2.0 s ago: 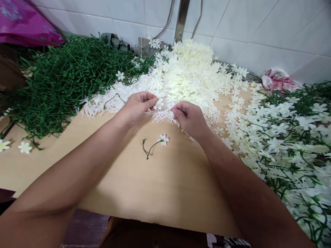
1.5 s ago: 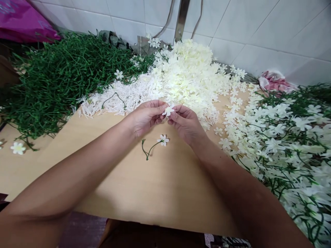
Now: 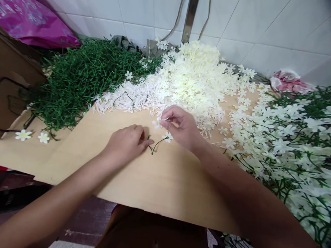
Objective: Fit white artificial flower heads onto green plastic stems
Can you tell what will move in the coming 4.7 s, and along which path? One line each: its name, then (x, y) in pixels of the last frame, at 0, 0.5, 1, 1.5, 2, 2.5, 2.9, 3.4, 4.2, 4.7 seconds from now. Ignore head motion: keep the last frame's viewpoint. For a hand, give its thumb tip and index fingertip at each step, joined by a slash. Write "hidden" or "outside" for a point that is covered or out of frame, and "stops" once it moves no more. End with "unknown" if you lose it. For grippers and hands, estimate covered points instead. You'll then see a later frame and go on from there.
green forked stem with a white flower: (154, 147) (161, 136) (159, 131) (157, 132) (158, 132) (156, 138) (156, 139) (157, 137) (157, 133) (157, 133)
white artificial flower head: (158, 123) (166, 119) (168, 116) (169, 117) (168, 120) (167, 126) (167, 126) (168, 121) (167, 118) (168, 120)
left hand: (152, 137)/(143, 138) (164, 125)/(161, 127) (169, 120)/(165, 122) (169, 121)/(166, 122) (167, 121)/(163, 121) (166, 125)/(163, 126) (167, 125)/(162, 127) (169, 121)/(165, 129) (168, 122)/(164, 121) (170, 123)/(168, 121)
right hand: (160, 122)/(164, 123) (162, 123)/(169, 121) (168, 115)/(175, 119) (170, 115)/(176, 119) (165, 124)/(173, 121) (163, 129)/(172, 127) (163, 129)/(172, 126) (165, 124)/(171, 122) (165, 122)/(169, 118) (168, 119)/(173, 120)

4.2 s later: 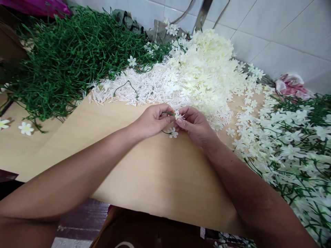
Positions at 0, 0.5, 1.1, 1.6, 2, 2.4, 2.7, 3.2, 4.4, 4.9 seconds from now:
green forked stem with a white flower: (164, 131) (165, 132) (164, 133) (164, 133) (165, 134) (164, 133) (165, 133) (165, 134) (172, 134) (170, 134)
white artificial flower head: (178, 115) (179, 118) (179, 121) (179, 119) (180, 119) (179, 117) (179, 119) (177, 122) stops
left hand: (179, 120)/(174, 119) (181, 121)/(178, 119) (182, 122)/(178, 120) (176, 120)/(175, 121) (174, 114)/(166, 121) (174, 111)/(167, 122) (178, 111)/(169, 123) (180, 112)/(170, 126) (179, 121)/(172, 130) (179, 114)/(172, 126)
right hand: (178, 120)/(179, 116) (182, 117)/(185, 119) (178, 122)/(183, 119) (179, 121)/(181, 119) (181, 119)/(185, 119) (180, 118)/(185, 118) (179, 120)/(184, 119) (176, 125)/(182, 122) (176, 127)/(184, 123) (178, 124)/(183, 121)

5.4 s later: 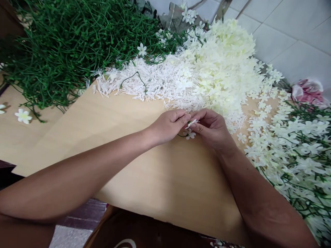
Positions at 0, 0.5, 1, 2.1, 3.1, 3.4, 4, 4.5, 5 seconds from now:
green forked stem with a white flower: (181, 136) (182, 136) (184, 134) (179, 136) (174, 142) (174, 140) (187, 124) hidden hidden
white artificial flower head: (191, 124) (190, 126) (189, 124) (191, 123) (187, 127) (189, 123) (205, 120) hidden hidden
left hand: (192, 116)/(184, 127) (192, 120)/(183, 129) (188, 122)/(181, 128) (192, 118)/(184, 128) (192, 121)/(178, 132) (193, 117)/(179, 129) (192, 104)/(186, 122) (190, 113)/(188, 127) (186, 110)/(186, 117)
right hand: (190, 128)/(195, 123) (186, 132)/(194, 127) (184, 128)/(193, 125) (189, 127)/(194, 124) (184, 131)/(189, 128) (185, 125)/(188, 125) (210, 123)/(212, 120) unknown

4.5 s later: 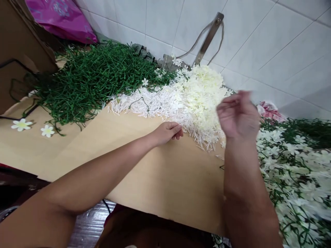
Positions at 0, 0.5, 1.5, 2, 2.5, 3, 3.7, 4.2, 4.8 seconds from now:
white artificial flower head: hidden hidden hidden (179, 105) (176, 92) (185, 114) (179, 110) (179, 112) (177, 116)
left hand: (183, 126)/(182, 136) (180, 124)/(180, 129) (162, 114)/(163, 114) (178, 109)/(178, 102) (173, 95)/(173, 95) (184, 116)/(182, 115) (177, 111)/(174, 109) (177, 115)/(177, 114) (177, 118)/(179, 119)

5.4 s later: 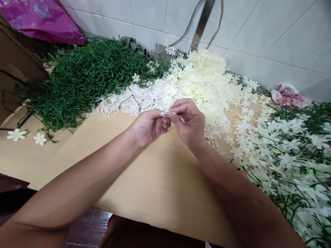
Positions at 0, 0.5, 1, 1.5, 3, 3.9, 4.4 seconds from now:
left hand: (167, 115)/(167, 117) (167, 113)/(166, 115) (168, 112)/(166, 116) (168, 115)/(166, 118) (168, 113)/(168, 111) (176, 112)/(166, 112) (169, 116)/(164, 115)

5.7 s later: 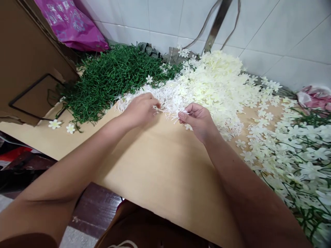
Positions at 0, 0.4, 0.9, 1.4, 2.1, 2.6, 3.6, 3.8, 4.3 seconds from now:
white artificial flower head: (183, 116) (178, 118) (177, 117) (176, 117) (172, 119) (172, 125) (175, 124) (173, 125) (172, 127)
green forked plastic stem: (155, 107) (148, 104) (150, 87) (160, 131) (154, 130) (154, 134) stops
left hand: (157, 111)/(160, 111) (150, 103)/(151, 105) (157, 81)/(159, 82) (176, 122)/(173, 124) (172, 123)/(170, 125) (172, 129)/(169, 130) (172, 125)/(170, 130) (172, 124)/(170, 131) (171, 126)/(167, 131)
right hand: (176, 114)/(184, 116) (175, 116)/(180, 118) (177, 114)/(181, 117) (178, 115)/(180, 119) (170, 121)/(176, 123) (169, 127)/(176, 128) (170, 126)/(178, 126) (170, 127)/(177, 127) (165, 130)/(174, 130)

